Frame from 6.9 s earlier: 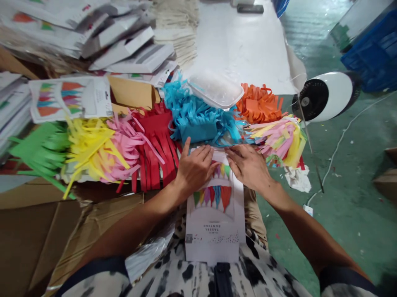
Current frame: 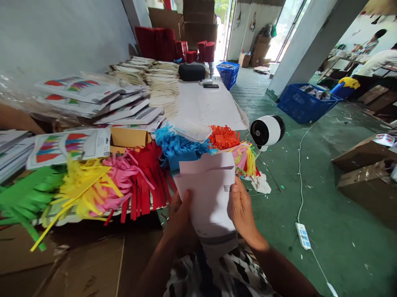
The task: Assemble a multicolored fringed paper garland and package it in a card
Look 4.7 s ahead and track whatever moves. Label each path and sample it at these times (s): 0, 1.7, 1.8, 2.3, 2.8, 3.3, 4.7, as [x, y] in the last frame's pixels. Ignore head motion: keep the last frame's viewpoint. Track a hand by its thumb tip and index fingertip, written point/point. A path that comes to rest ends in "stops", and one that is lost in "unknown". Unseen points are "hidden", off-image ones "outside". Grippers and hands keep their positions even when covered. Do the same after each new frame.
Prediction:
left hand: [190, 190]/[188, 185] [183, 185]/[182, 185] [183, 185]/[182, 186] [184, 186]/[182, 188] [193, 186]/[189, 188] [192, 191]/[187, 194] [188, 188]/[184, 192]

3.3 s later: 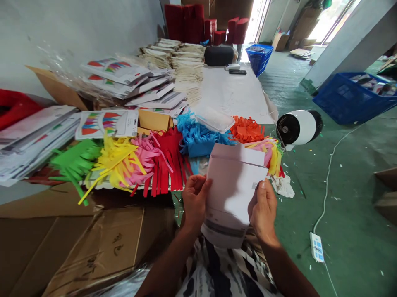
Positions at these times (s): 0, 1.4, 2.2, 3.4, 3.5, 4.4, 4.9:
white printed tassel bunting card package: [231, 196] [232, 198] [230, 196] [232, 209] [234, 207] [237, 201] [238, 207]
left hand: [211, 180]/[204, 182] [207, 177]/[202, 180] [207, 180]/[201, 179] [207, 180]/[201, 181] [207, 181]/[201, 182] [211, 186]/[204, 187] [210, 190]/[204, 192]
right hand: [262, 182]/[253, 172] [259, 184]/[254, 178] [259, 187]/[261, 189] [256, 191]/[255, 190] [256, 188]/[255, 182] [266, 186]/[266, 187] [265, 193]/[268, 198]

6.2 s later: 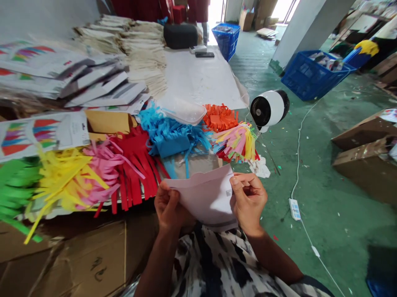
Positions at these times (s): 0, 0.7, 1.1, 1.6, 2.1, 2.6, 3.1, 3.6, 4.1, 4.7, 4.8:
white printed tassel bunting card package: [206, 199] [205, 201] [208, 202] [213, 203] [210, 205] [206, 207] [212, 209] [212, 210] [216, 214] [214, 215] [212, 216]
left hand: [176, 190]/[171, 194] [175, 181]/[171, 183] [180, 180]/[177, 181] [188, 175]/[186, 173] [187, 182]/[184, 178] [181, 186]/[178, 184] [188, 194]/[192, 190] [184, 194]/[191, 187] [206, 185]/[209, 192] [212, 187]/[210, 198] [213, 186]/[210, 198]
right hand: [232, 179]/[234, 181] [226, 182]/[224, 180] [230, 180]/[229, 179] [237, 181]/[235, 181] [232, 188]/[231, 191] [224, 194]/[223, 193] [230, 191]/[231, 194] [230, 194]/[229, 196] [235, 185]/[235, 170] [230, 180]/[231, 172] [227, 180]/[231, 172]

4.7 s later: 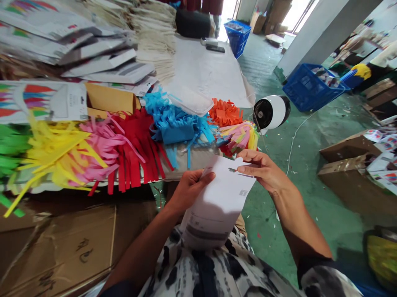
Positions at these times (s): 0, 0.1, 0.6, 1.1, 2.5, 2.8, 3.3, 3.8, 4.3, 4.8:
white printed tassel bunting card package: [216, 202] [215, 202] [216, 196] [215, 195] [216, 183] [215, 183] [214, 197] [216, 200] [221, 220] [226, 226]
left hand: [217, 175]/[212, 186] [218, 174]/[212, 186] [210, 167]/[210, 176] [216, 168]/[211, 181] [207, 167]/[206, 178] [208, 171]/[203, 185] [210, 188]/[207, 195] [212, 192]/[213, 196] [220, 236]/[238, 224] [225, 247]/[242, 232]
right hand: [236, 170]/[236, 164] [233, 169]/[235, 164] [242, 162]/[242, 153] [231, 170]/[231, 167] [234, 165]/[234, 163] [236, 164]/[234, 159] [234, 183]/[229, 179] [234, 185]/[231, 184] [257, 222]/[245, 218] [259, 226]/[244, 222]

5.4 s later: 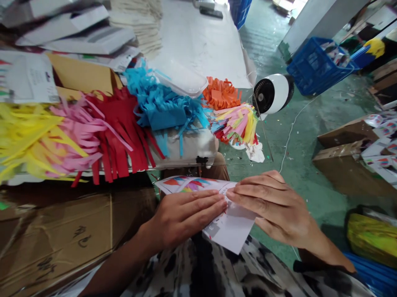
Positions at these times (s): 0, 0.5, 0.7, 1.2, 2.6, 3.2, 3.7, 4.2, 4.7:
white printed tassel bunting card package: [214, 210] [202, 184] [203, 184] [207, 192] [213, 213] [213, 215] [214, 202] [212, 204] [211, 204]
left hand: [209, 216]/[230, 204] [187, 185]/[196, 182] [178, 162]/[183, 165] [184, 159]/[190, 160] [195, 171]/[209, 171] [192, 178]/[210, 172] [205, 158]/[208, 154] [206, 160]/[210, 157] [200, 160]/[205, 153]
right hand: [250, 212]/[228, 194] [240, 192]/[243, 160] [235, 172]/[248, 135] [228, 161]/[225, 161] [228, 159]/[217, 162] [227, 177]/[220, 169] [224, 157]/[221, 151] [217, 165]/[211, 163] [247, 153]/[250, 137]

